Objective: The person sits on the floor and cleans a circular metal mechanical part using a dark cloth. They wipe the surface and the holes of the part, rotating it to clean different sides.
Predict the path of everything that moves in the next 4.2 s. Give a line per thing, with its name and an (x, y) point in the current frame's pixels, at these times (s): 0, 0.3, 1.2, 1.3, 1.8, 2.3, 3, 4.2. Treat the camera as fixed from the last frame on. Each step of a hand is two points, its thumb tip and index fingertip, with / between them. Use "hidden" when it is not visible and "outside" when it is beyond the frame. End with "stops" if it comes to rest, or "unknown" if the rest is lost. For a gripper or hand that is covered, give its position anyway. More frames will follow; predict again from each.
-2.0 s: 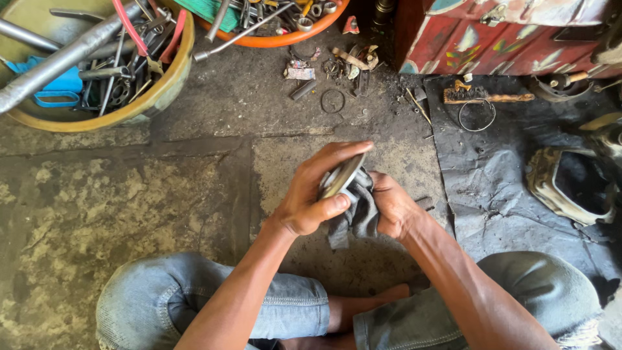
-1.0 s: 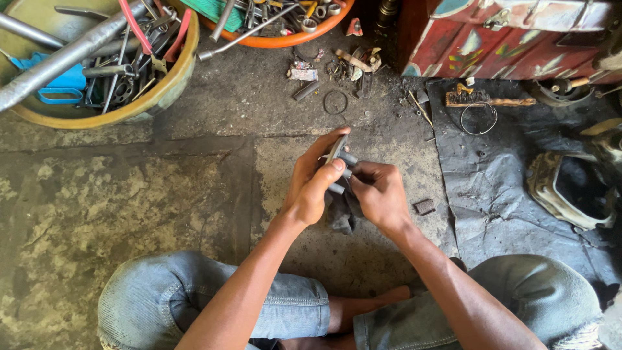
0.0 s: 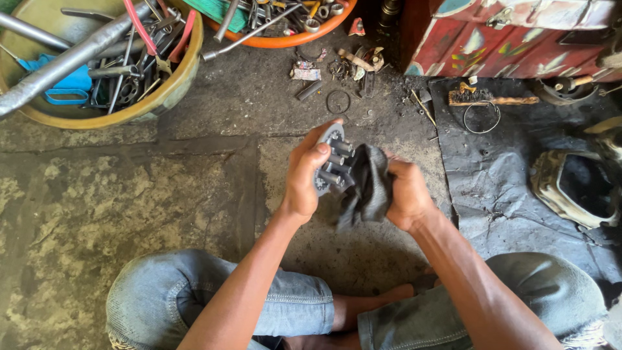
round metal clutch plate: (331, 161) (341, 177) (338, 183) (339, 183) (339, 179) (336, 175) (334, 169) (309, 152)
dark grey cloth: (366, 185) (355, 204) (353, 207) (353, 208) (351, 211) (350, 209) (363, 196) (362, 182)
left hand: (322, 147)/(340, 120) (338, 152)/(350, 160) (335, 154)/(344, 171) (335, 153)/(346, 169) (331, 152)/(348, 160) (329, 150)/(342, 164) (326, 146)/(351, 141) (295, 127)/(319, 121)
right hand: (382, 165)/(364, 156) (358, 183)/(358, 164) (355, 186)/(353, 178) (353, 185)/(356, 180) (356, 174)/(355, 172) (360, 178)/(357, 176) (373, 166)/(360, 162) (389, 174)/(388, 175)

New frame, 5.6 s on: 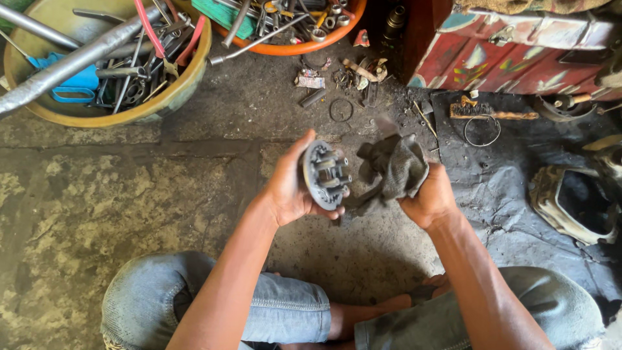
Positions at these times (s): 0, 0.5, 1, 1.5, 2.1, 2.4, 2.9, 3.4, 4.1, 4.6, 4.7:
round metal clutch plate: (326, 175) (339, 192) (339, 191) (336, 191) (340, 194) (337, 191) (329, 178) (339, 193) stops
dark grey cloth: (391, 171) (357, 171) (364, 162) (360, 164) (363, 165) (363, 177) (384, 182) (363, 176) (358, 176) (359, 172) (362, 171)
left hand: (310, 130)/(347, 157) (338, 152)/(353, 187) (341, 154)/(355, 183) (341, 157)/(350, 188) (344, 158)/(354, 184) (338, 156)/(355, 183) (317, 135)/(357, 167) (342, 154)/(354, 194) (336, 155)/(351, 183) stops
right hand: (416, 156)/(399, 149) (360, 194)/(359, 190) (367, 184)/(363, 178) (358, 192)/(361, 184) (364, 184)/(361, 183) (373, 176)/(355, 178) (411, 160)/(387, 161) (367, 192)/(362, 187) (353, 195)/(351, 185) (355, 184)/(354, 173) (359, 184)/(359, 176)

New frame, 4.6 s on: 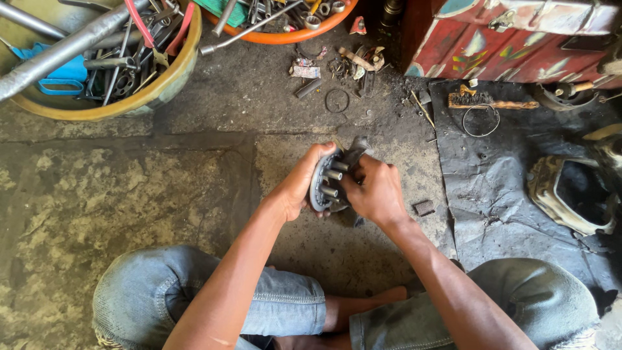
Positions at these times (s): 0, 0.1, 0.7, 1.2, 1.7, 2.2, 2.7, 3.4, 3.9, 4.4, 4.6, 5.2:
round metal clutch plate: (327, 182) (329, 181) (316, 160) (311, 162) (318, 177) (319, 183) (320, 181) (320, 179) (323, 176) (300, 151) (309, 158) (311, 163)
dark grey cloth: (354, 163) (356, 163) (380, 171) (355, 157) (353, 177) (357, 181) (357, 179) (358, 176) (359, 173) (357, 182) (341, 188) (349, 183)
left hand: (330, 145)/(344, 175) (331, 146)/(344, 175) (280, 135)/(344, 125) (289, 130)/(333, 132) (307, 143)/(342, 159) (313, 146)/(348, 171) (312, 142)/(345, 165) (310, 140)/(350, 162) (309, 141)/(346, 151) (266, 121)/(321, 112) (284, 128)/(330, 124) (289, 134)/(336, 135)
right hand: (349, 176)/(348, 165) (354, 176)/(354, 168) (413, 146)/(389, 141) (364, 190)/(350, 193) (368, 190)/(357, 184) (364, 203)/(345, 194) (363, 205)/(343, 195) (357, 209)/(349, 192) (364, 195)/(355, 177) (376, 173)/(352, 165) (343, 206)/(331, 194) (348, 203)/(342, 194)

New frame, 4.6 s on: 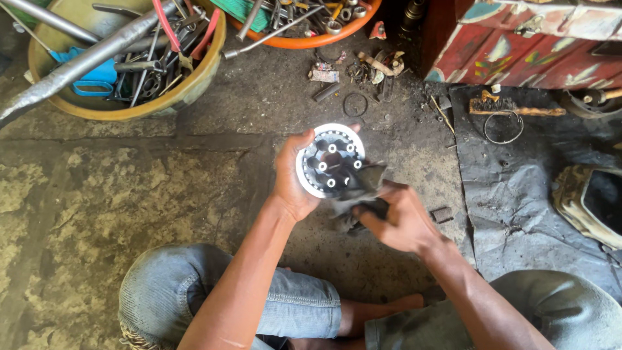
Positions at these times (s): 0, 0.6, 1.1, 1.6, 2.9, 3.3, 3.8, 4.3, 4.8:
dark grey cloth: (361, 192) (368, 187) (370, 182) (363, 184) (359, 190) (361, 183) (356, 183) (351, 193) (355, 185)
left hand: (307, 131)/(352, 128) (312, 138)/(358, 139) (306, 133)/(357, 132) (312, 143)/(354, 134) (300, 136)/(346, 133) (314, 146)/(352, 140) (297, 130)/(348, 127) (313, 141)/(349, 143) (304, 142)/(351, 138)
right hand: (362, 211)/(351, 198) (366, 207)/(361, 198) (372, 202)/(363, 188) (361, 200)/(363, 185) (346, 210)/(347, 211) (358, 197)/(351, 191) (342, 200)/(343, 187) (351, 205)/(353, 204) (368, 198)/(365, 191)

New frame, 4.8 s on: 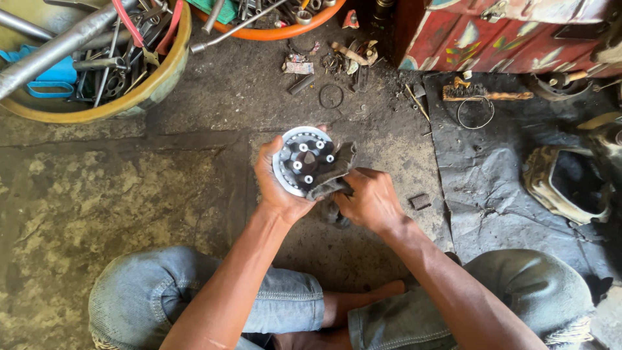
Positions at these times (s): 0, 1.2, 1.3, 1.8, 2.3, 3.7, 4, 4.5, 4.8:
round metal clutch plate: (304, 160) (296, 156) (296, 156) (299, 159) (305, 161) (292, 145) (299, 150) stops
dark grey cloth: (332, 177) (324, 180) (322, 181) (328, 178) (331, 180) (317, 183) (324, 178) (326, 174) (323, 184)
left hand: (275, 136)/(323, 129) (268, 131)/(319, 129) (268, 132)/(317, 128) (272, 133)/(319, 130) (278, 133)/(325, 134) (267, 139)/(307, 113) (273, 134)/(307, 115) (267, 134)/(303, 120) (271, 136)/(307, 115)
right hand: (346, 189)/(342, 182) (313, 201)/(314, 189) (314, 204)/(311, 190) (322, 196)/(330, 175) (331, 200)/(329, 191) (307, 206)/(307, 200) (325, 188)/(324, 190) (335, 186)/(333, 186) (306, 206)/(307, 201)

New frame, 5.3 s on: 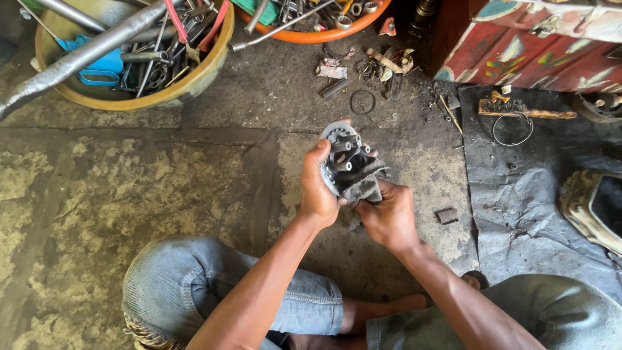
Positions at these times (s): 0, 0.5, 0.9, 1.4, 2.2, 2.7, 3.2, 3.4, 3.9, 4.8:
round metal clutch plate: (342, 157) (328, 153) (312, 141) (332, 147) (338, 148) (343, 150) (349, 147) (341, 151) (330, 161) (334, 162)
dark grey cloth: (363, 185) (362, 174) (401, 183) (348, 193) (363, 183) (358, 191) (363, 196) (360, 191) stops
left hand: (322, 141)/(350, 122) (298, 136)/(336, 118) (272, 126)/(321, 103) (311, 142)/(325, 111) (341, 138)/(333, 116) (341, 135)/(339, 116) (362, 152)/(348, 118) (353, 144)/(341, 122) (340, 139)/(323, 133) (341, 144)/(327, 139)
right hand: (354, 198)/(347, 195) (359, 194)/(358, 183) (440, 146)/(413, 160) (330, 219)/(344, 209) (354, 195)/(364, 188) (356, 217)/(365, 208) (343, 224)/(341, 198) (341, 221)/(345, 204) (339, 213)/(345, 199) (336, 217)/(349, 202)

